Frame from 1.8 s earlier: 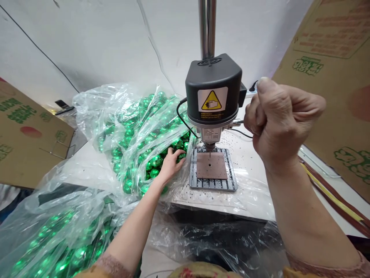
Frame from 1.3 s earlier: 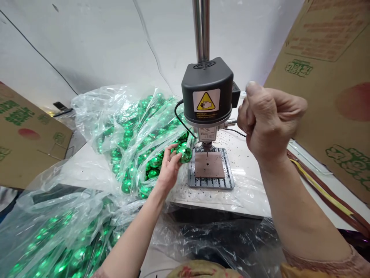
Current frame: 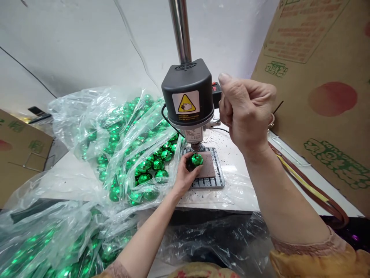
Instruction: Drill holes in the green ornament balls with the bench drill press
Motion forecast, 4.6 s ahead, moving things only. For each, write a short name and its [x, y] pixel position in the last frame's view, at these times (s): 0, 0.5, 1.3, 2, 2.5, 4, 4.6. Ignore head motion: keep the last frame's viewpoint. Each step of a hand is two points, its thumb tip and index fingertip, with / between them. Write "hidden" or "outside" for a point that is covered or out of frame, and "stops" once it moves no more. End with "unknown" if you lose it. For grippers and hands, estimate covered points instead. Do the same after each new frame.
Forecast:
green ornament ball: [196, 161] [198, 161] [199, 162] [199, 162] [205, 194] hidden hidden
drill press lever with red knob: [227, 107] [226, 104] [224, 132] [222, 137] [222, 112] [228, 113] [229, 106]
left hand: [201, 165]/[194, 153] [204, 166]/[196, 155] [204, 166]/[196, 155] [204, 166]/[196, 155] [211, 197]/[205, 185] [196, 168]/[192, 154] [201, 165]/[195, 154]
right hand: [222, 67]/[230, 113] [219, 62]/[231, 108] [225, 127]/[235, 153] [219, 146]/[237, 163] [222, 86]/[232, 124] [224, 88]/[235, 127] [223, 80]/[232, 121]

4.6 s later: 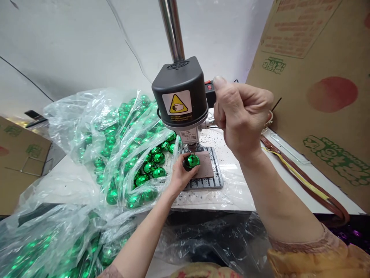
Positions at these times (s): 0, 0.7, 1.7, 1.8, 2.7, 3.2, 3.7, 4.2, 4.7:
green ornament ball: [192, 161] [196, 161] [196, 162] [196, 162] [198, 184] [201, 224] hidden hidden hidden
green ornament ball: [159, 172] [159, 172] [159, 172] [159, 172] [159, 172] [159, 172] [161, 165] [189, 164] [192, 159]
drill press lever with red knob: [221, 107] [219, 102] [219, 133] [219, 133] [218, 112] [215, 115] [215, 116] [221, 114] [222, 112]
left hand: [199, 165]/[192, 155] [202, 165]/[194, 155] [202, 166]/[194, 155] [202, 166]/[194, 155] [206, 188]/[197, 176] [187, 205]/[186, 191] [167, 168]/[164, 158] [189, 163]/[184, 154] [196, 164]/[189, 152]
right hand: [214, 79]/[225, 122] [209, 49]/[221, 95] [218, 134]/[231, 158] [217, 137]/[230, 159] [213, 83]/[226, 124] [220, 87]/[226, 127] [214, 91]/[226, 130] [217, 89]/[227, 130] [219, 88]/[225, 130]

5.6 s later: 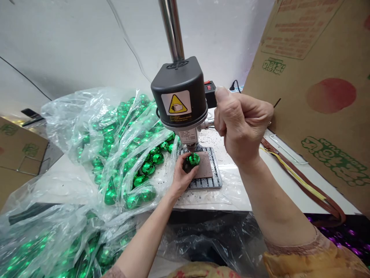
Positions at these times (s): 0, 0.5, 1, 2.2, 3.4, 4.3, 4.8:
green ornament ball: [157, 158] [157, 158] [157, 158] [157, 158] hidden [193, 160] [195, 162]
drill press lever with red knob: [221, 113] [221, 112] [220, 129] [217, 113] [214, 115] [218, 114] [219, 126]
right hand: [216, 87]/[227, 130] [217, 84]/[225, 128] [217, 117]/[227, 150] [212, 88]/[226, 128] [214, 87]/[224, 129] [218, 89]/[226, 129] [217, 104]/[225, 142]

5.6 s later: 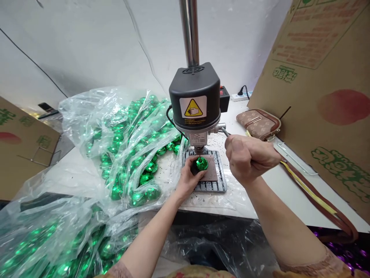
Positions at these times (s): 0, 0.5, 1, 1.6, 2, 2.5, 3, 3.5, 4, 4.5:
green ornament ball: [201, 164] [201, 165] [200, 166] [200, 165] [200, 165] [197, 169] [185, 192] [181, 231] [189, 244] hidden
drill press lever with red knob: [231, 137] [230, 140] [233, 118] [228, 142] [228, 143] [233, 122] [232, 116] stops
left hand: [206, 170]/[199, 157] [206, 170]/[199, 157] [206, 170]/[199, 158] [205, 170]/[199, 157] [205, 170]/[199, 157] [204, 170]/[196, 160] [200, 183]/[190, 175] [203, 201]/[193, 191] [201, 235]/[203, 222] [158, 169]/[157, 160]
right hand: [228, 143]/[240, 164] [225, 150]/[242, 168] [229, 87]/[239, 128] [223, 155]/[241, 172] [221, 159]/[239, 175] [229, 90]/[237, 129] [235, 85]/[236, 127] [232, 86]/[237, 125] stops

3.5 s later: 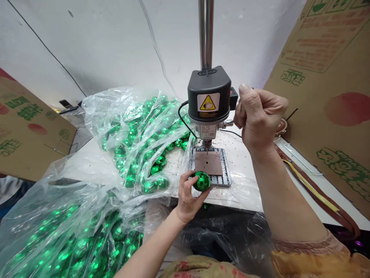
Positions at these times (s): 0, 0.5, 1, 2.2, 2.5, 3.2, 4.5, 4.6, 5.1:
green ornament ball: [201, 181] [203, 213] hidden hidden hidden hidden hidden hidden hidden
green ornament ball: [160, 161] [160, 161] [163, 158] [256, 225] hidden hidden hidden hidden hidden
green ornament ball: hidden hidden hidden hidden hidden [162, 166] [202, 154] stops
drill press lever with red knob: [241, 112] [238, 112] [240, 112] [242, 97] stops
left hand: [209, 189]/[200, 178] [205, 221]/[208, 210] [166, 162]/[166, 154] [251, 243]/[255, 221] [227, 211]/[233, 202] [165, 166]/[167, 160] [203, 154]/[201, 150] [205, 156]/[201, 147] [206, 159]/[201, 149]
right hand: [241, 84]/[243, 118] [238, 87]/[243, 120] [240, 86]/[243, 119] [252, 227]/[250, 212] unknown

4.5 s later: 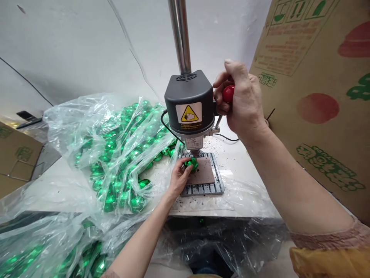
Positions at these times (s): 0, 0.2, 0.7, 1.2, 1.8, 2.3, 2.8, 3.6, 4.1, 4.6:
green ornament ball: [192, 164] [193, 163] [194, 164] [199, 167] [198, 168] [198, 168] [198, 168] [195, 170] [199, 223] hidden
drill press lever with red knob: [225, 103] [225, 104] [224, 103] [224, 103] [227, 125] [225, 137] [225, 140] [227, 125] stops
left hand: [193, 164]/[191, 158] [195, 166]/[190, 156] [196, 169]/[191, 157] [202, 173]/[196, 160] [202, 173]/[196, 161] [203, 173]/[196, 160] [203, 174]/[196, 161] [201, 176]/[193, 166] [206, 231]/[207, 219] [175, 159]/[176, 148]
right hand: [236, 38]/[215, 86] [233, 37]/[217, 85] [228, 38]/[215, 85] [216, 43]/[215, 87] [226, 101]/[230, 138] [230, 131]/[233, 157] [224, 145]/[235, 164] [225, 109]/[232, 141] [226, 104]/[232, 136] [226, 105]/[231, 136]

